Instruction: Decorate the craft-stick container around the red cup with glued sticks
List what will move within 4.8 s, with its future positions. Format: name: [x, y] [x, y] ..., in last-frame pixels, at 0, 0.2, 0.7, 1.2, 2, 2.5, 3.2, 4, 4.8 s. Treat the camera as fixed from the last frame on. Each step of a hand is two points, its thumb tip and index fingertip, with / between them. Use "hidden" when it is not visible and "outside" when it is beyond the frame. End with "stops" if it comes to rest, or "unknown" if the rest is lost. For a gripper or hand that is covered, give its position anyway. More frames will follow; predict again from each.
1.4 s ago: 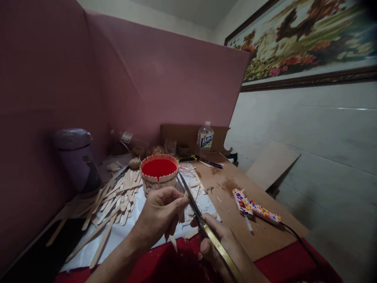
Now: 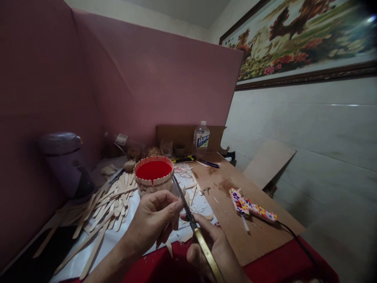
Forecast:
gold-handled scissors: [195, 227] [195, 228] [202, 216] [200, 191] [192, 199] stops
left hand: [186, 199]/[178, 213] [184, 199]/[178, 213] [185, 206]/[181, 219] [173, 211]/[176, 216] [183, 216]/[180, 222] [184, 220]/[183, 224] [180, 209]/[176, 218] stops
right hand: [188, 251]/[178, 225] [187, 252]/[177, 225] [193, 220]/[187, 208] [195, 191]/[195, 187] [180, 168]/[181, 163] [177, 160]/[178, 157] [186, 169]/[185, 170] [192, 159]/[193, 161] [190, 174]/[191, 172]

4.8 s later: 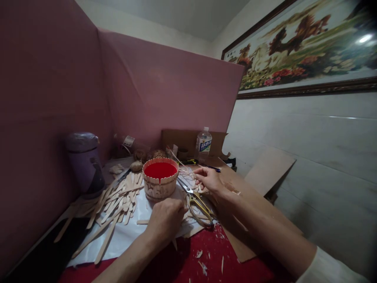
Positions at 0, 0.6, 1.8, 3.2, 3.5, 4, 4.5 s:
gold-handled scissors: [196, 199] [196, 199] [196, 199] [194, 198] [197, 197] [213, 212] [206, 221]
left hand: [184, 208]/[181, 215] [183, 197]/[185, 192] [184, 192]/[183, 206] [189, 196]/[184, 204] [188, 195]/[184, 202] [186, 194]/[181, 200] [185, 194]/[181, 201]
right hand: [194, 175]/[195, 174] [185, 191]/[187, 187] [191, 193]/[194, 199] [202, 208]/[200, 202] [198, 204]/[196, 196] [211, 201]/[211, 220] [210, 222]/[202, 236]

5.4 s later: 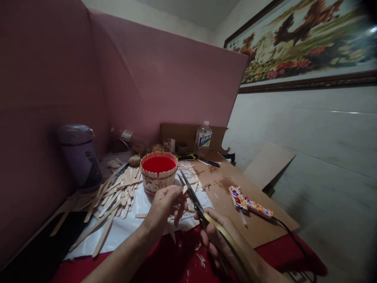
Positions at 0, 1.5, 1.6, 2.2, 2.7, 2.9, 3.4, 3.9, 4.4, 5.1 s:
gold-handled scissors: [204, 216] [211, 203] [210, 203] [205, 220] [204, 220] [206, 220] [206, 220] [206, 222] stops
small leaf-shaped craft-stick piece: [185, 189] [199, 211] [198, 211] [186, 191] [185, 192] [182, 187] [187, 193] stops
left hand: [183, 187]/[186, 200] [198, 211]/[197, 209] [199, 211]/[196, 211] [189, 192]/[181, 192] [189, 191]/[179, 192] [183, 185]/[180, 194] [186, 191]/[185, 204] stops
right hand: [210, 222]/[195, 215] [198, 205]/[196, 214] [198, 205]/[196, 214] [211, 225]/[197, 222] [207, 230]/[195, 226] [208, 230]/[196, 223] [207, 233]/[195, 225] [207, 233]/[196, 227] [214, 226]/[200, 237] [213, 234]/[196, 233]

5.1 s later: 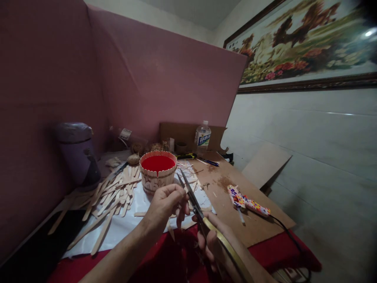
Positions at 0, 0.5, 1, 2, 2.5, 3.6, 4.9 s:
gold-handled scissors: [202, 219] [201, 219] [202, 219] [202, 223] [212, 211] [223, 198] hidden
small leaf-shaped craft-stick piece: [186, 190] [185, 189] [186, 189] [188, 190] [190, 195] [201, 206] [190, 196]
left hand: [186, 189]/[186, 200] [187, 188]/[185, 199] [187, 189]/[185, 201] [190, 189]/[186, 202] [192, 193]/[190, 206] [203, 207]/[197, 209] [192, 192]/[186, 202]
right hand: [212, 231]/[195, 231] [199, 228]/[187, 221] [202, 225]/[191, 225] [196, 241]/[191, 227] [202, 215]/[200, 211] [203, 201]/[205, 193] unknown

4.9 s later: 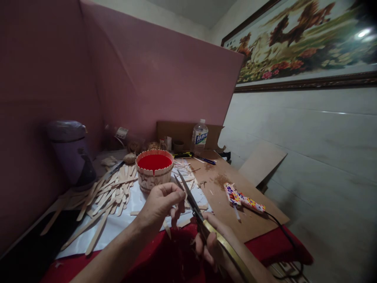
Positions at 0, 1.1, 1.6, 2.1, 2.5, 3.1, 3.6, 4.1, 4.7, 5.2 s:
gold-handled scissors: hidden [202, 220] [203, 220] [203, 221] [202, 221] [208, 201] [192, 192] stops
small leaf-shaped craft-stick piece: [186, 194] [186, 192] [187, 193] [187, 194] [187, 194] [183, 194] [183, 195] [182, 190] stops
left hand: [188, 191]/[181, 200] [185, 189]/[183, 200] [190, 190]/[185, 200] [189, 190]/[185, 202] [188, 190]/[185, 202] [186, 190]/[183, 198] [186, 195]/[184, 205] [184, 192]/[182, 202] [178, 182]/[179, 192] [186, 188]/[182, 196]

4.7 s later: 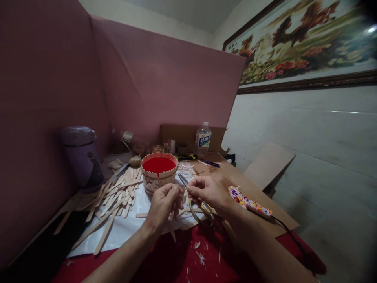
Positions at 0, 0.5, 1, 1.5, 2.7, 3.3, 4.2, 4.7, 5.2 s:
craft-stick container with red cup inside: [159, 173] [159, 173] [159, 173] [159, 173] [168, 190] [163, 191] [165, 192] [164, 192] [164, 188]
small leaf-shaped craft-stick piece: [186, 190] [187, 191] [186, 191] [187, 192] [178, 158] [174, 163] [172, 173] [170, 180] [171, 181]
left hand: [182, 185]/[183, 194] [190, 190]/[186, 199] [188, 191]/[184, 199] [188, 190]/[185, 195] [153, 165]/[147, 154] [158, 167]/[162, 161] [163, 172]/[165, 163] [162, 171]/[164, 163] [167, 176]/[164, 160]
right hand: [184, 188]/[189, 193] [186, 182]/[190, 191] [188, 188]/[191, 194] [187, 191]/[191, 196] [176, 157]/[181, 161] [177, 161]/[180, 167] [179, 181]/[177, 184] [179, 185]/[175, 190] [180, 187]/[171, 176]

